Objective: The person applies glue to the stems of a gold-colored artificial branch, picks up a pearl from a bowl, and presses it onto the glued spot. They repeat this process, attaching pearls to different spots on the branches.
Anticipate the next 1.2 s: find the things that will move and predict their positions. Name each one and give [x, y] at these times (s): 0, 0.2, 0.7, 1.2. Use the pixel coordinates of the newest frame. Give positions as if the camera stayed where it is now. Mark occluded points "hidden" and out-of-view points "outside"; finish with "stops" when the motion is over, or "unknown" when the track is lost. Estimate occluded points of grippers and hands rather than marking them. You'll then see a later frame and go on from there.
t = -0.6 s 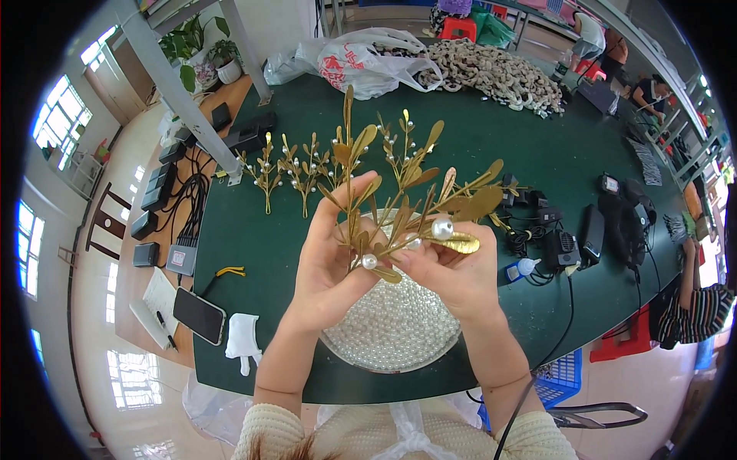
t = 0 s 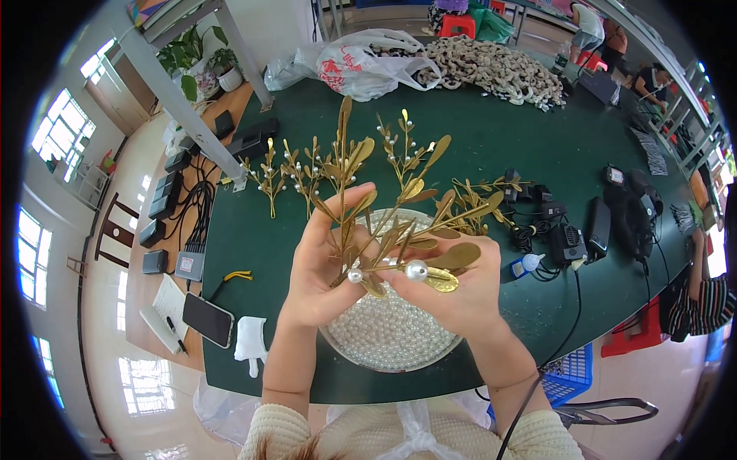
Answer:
gold artificial branch with pearls: [389, 233] [387, 233] [373, 235] [377, 244]

